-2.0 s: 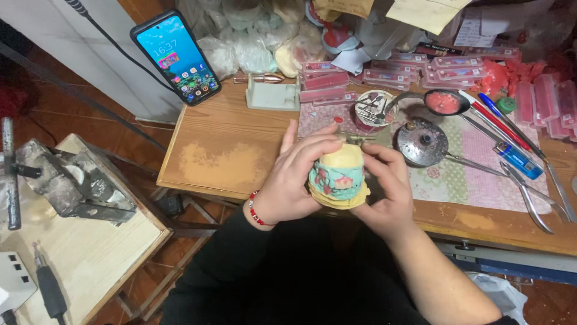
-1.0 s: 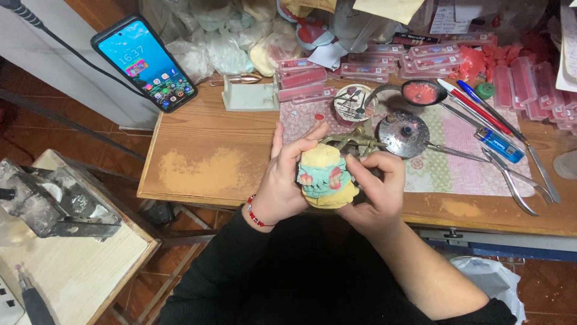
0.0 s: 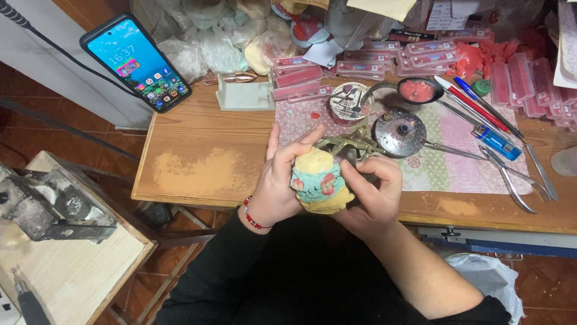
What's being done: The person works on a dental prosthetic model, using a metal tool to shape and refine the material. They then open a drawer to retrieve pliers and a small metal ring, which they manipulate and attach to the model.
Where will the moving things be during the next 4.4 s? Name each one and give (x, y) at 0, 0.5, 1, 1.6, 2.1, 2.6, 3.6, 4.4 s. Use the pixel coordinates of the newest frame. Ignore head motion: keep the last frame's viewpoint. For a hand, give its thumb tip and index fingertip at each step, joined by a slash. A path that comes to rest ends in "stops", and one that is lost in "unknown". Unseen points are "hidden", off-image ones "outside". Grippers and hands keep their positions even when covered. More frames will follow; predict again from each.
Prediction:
upper dental model with pink wax palate on brass articulator arm: (315, 169) (320, 159) (330, 158) (329, 158) (329, 158) (330, 159) (324, 154) (311, 168)
lower dental model with yellow base on brass articulator frame: (324, 197) (320, 189) (328, 188) (328, 189) (327, 189) (328, 191) (340, 178) (336, 180)
left hand: (331, 185)/(305, 149) (319, 186)/(312, 145) (321, 186)/(330, 138) (318, 182)/(331, 138) (317, 185)/(330, 140) (315, 189)/(331, 142) (326, 175)/(338, 128) (301, 201)/(329, 143)
right hand: (320, 192)/(344, 165) (326, 193)/(338, 147) (333, 209)/(333, 146) (332, 209)/(332, 147) (330, 210)/(329, 150) (330, 210)/(331, 150) (335, 197)/(346, 131) (319, 197)/(354, 142)

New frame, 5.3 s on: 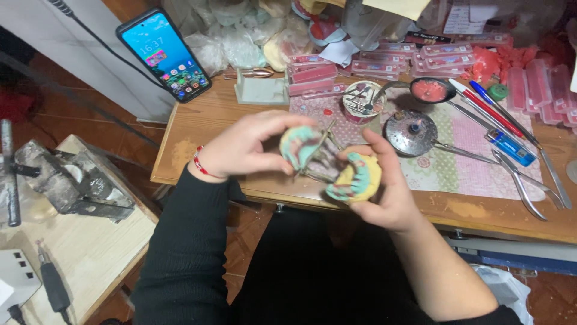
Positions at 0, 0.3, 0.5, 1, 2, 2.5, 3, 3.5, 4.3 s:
upper dental model with pink wax palate on brass articulator arm: (301, 147) (277, 134) (271, 136) (263, 182) (220, 185) (132, 160) (105, 183) (126, 182) (310, 144)
lower dental model with yellow base on brass articulator frame: (355, 179) (367, 178) (360, 179) (320, 188) (300, 183) (279, 177) (248, 135) (241, 132) (241, 132)
left hand: (294, 172)/(312, 123) (269, 156)/(285, 113) (289, 174)/(285, 112) (274, 190)/(274, 157) (236, 191)/(225, 156) (170, 162)/(138, 135) (135, 189)/(104, 161) (160, 190)/(130, 157) (325, 163)/(307, 126)
right hand: (353, 207)/(368, 132) (375, 205)/(371, 126) (364, 208)/(364, 130) (311, 144)/(293, 151) (271, 140)/(267, 154) (242, 143)/(239, 151) (199, 105)/(204, 114) (277, 163)/(279, 143) (339, 189)/(335, 182)

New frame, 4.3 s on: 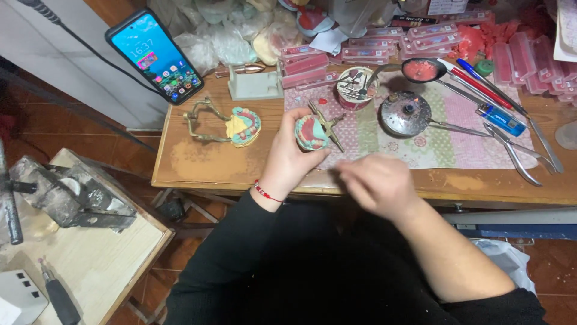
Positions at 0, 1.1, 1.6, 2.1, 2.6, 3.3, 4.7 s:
upper dental model with pink wax palate on brass articulator arm: (311, 132) (309, 141) (310, 143) (310, 143) (309, 143) (302, 139) (299, 145)
steel wax carver with spoon-like end: hidden hidden hidden hidden hidden (349, 103) (307, 102)
left hand: (327, 150)/(308, 114) (322, 161)/(298, 114) (322, 167)/(291, 112) (322, 166)/(290, 112) (322, 168)/(292, 112) (318, 157)/(286, 107) (317, 162)/(289, 115)
right hand: (344, 174)/(340, 166) (364, 166)/(364, 157) (519, 151)/(520, 151) (514, 109)/(510, 105) (525, 124)/(531, 104) (319, 130)/(318, 124) (304, 141)/(307, 138)

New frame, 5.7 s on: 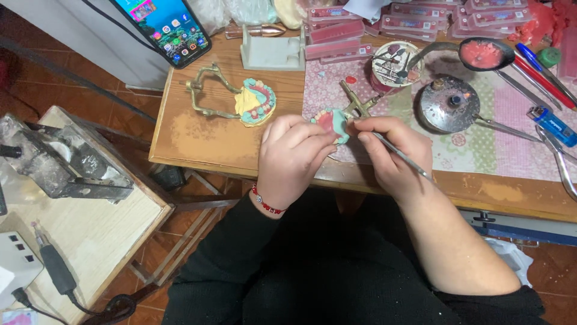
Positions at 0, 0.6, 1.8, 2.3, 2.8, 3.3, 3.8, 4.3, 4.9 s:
upper dental model with pink wax palate on brass articulator arm: (330, 125) (327, 127) (330, 127) (325, 130) (324, 131) (321, 133) (324, 129) (332, 130) (333, 126)
steel wax carver with spoon-like end: (393, 151) (398, 156) (404, 93) (369, 71) (359, 76) (335, 81) (380, 120) (436, 151) (412, 169)
left hand: (334, 149)/(333, 135) (297, 122)/(291, 120) (343, 152)/(326, 100) (338, 151)/(315, 98) (338, 152)/(313, 97) (339, 153)/(311, 99) (340, 151)/(310, 99) (341, 154)/(324, 109) (339, 149)/(341, 139)
right hand: (361, 134)/(361, 124) (364, 132)/(362, 124) (367, 108)/(367, 102) (341, 115)/(348, 108) (335, 119)/(340, 116) (324, 125)/(332, 123) (339, 143)/(345, 138) (374, 139)/(379, 135) (370, 135)/(365, 130)

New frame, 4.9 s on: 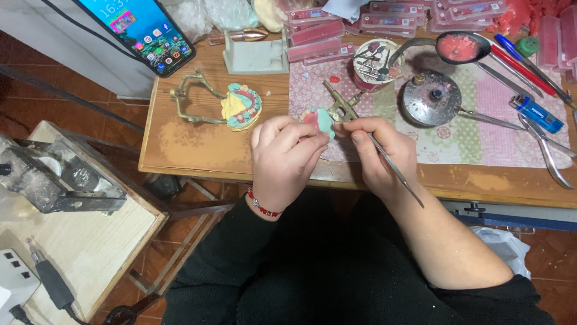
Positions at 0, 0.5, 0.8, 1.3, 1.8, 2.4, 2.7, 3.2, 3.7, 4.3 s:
steel wax carver with spoon-like end: (389, 161) (388, 161) (388, 154) (414, 152) outside (525, 112) stops
long steel wax spatula with flat tip: (503, 123) (503, 123) (503, 123) (503, 123) (503, 123) (503, 123) (500, 117) (501, 124) (496, 132) (388, 183)
left hand: (324, 145)/(325, 136) (277, 93)/(270, 89) (271, 88)/(263, 91) (307, 121)/(290, 121) (328, 152)/(323, 101) (330, 151)/(318, 112) (326, 151)/(318, 118) (325, 152)/(319, 123) (324, 151)/(319, 131) (322, 150)/(322, 128)
right hand: (354, 130)/(349, 126) (359, 130)/(353, 125) (361, 128)/(355, 123) (386, 133)/(375, 116) (567, 129)/(576, 127) (500, 121)/(505, 120) (512, 123)/(497, 129) (506, 130)/(500, 128) (479, 135)/(499, 118) (369, 170)/(385, 167)

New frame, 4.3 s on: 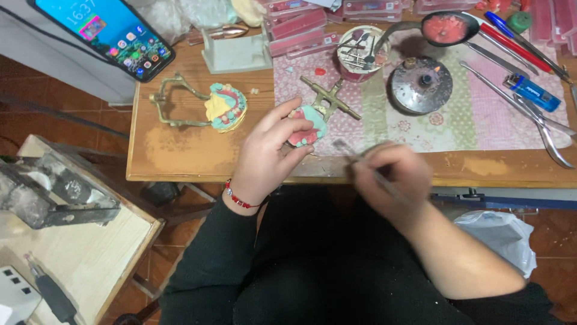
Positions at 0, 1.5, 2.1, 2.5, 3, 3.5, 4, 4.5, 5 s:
long steel wax spatula with flat tip: (377, 177) (342, 184) (340, 185) (334, 185) (335, 184) (346, 185) (343, 185) (341, 186) (336, 183)
left hand: (309, 147)/(307, 124) (311, 148)/(308, 132) (312, 148)/(306, 136) stops
right hand: (357, 165)/(372, 161) (325, 170)/(332, 173) (322, 167)/(330, 172) (317, 167)/(329, 174) (318, 164)/(330, 171) (325, 168)/(341, 176) (321, 165)/(338, 176) (320, 164)/(335, 174) (316, 162)/(331, 171)

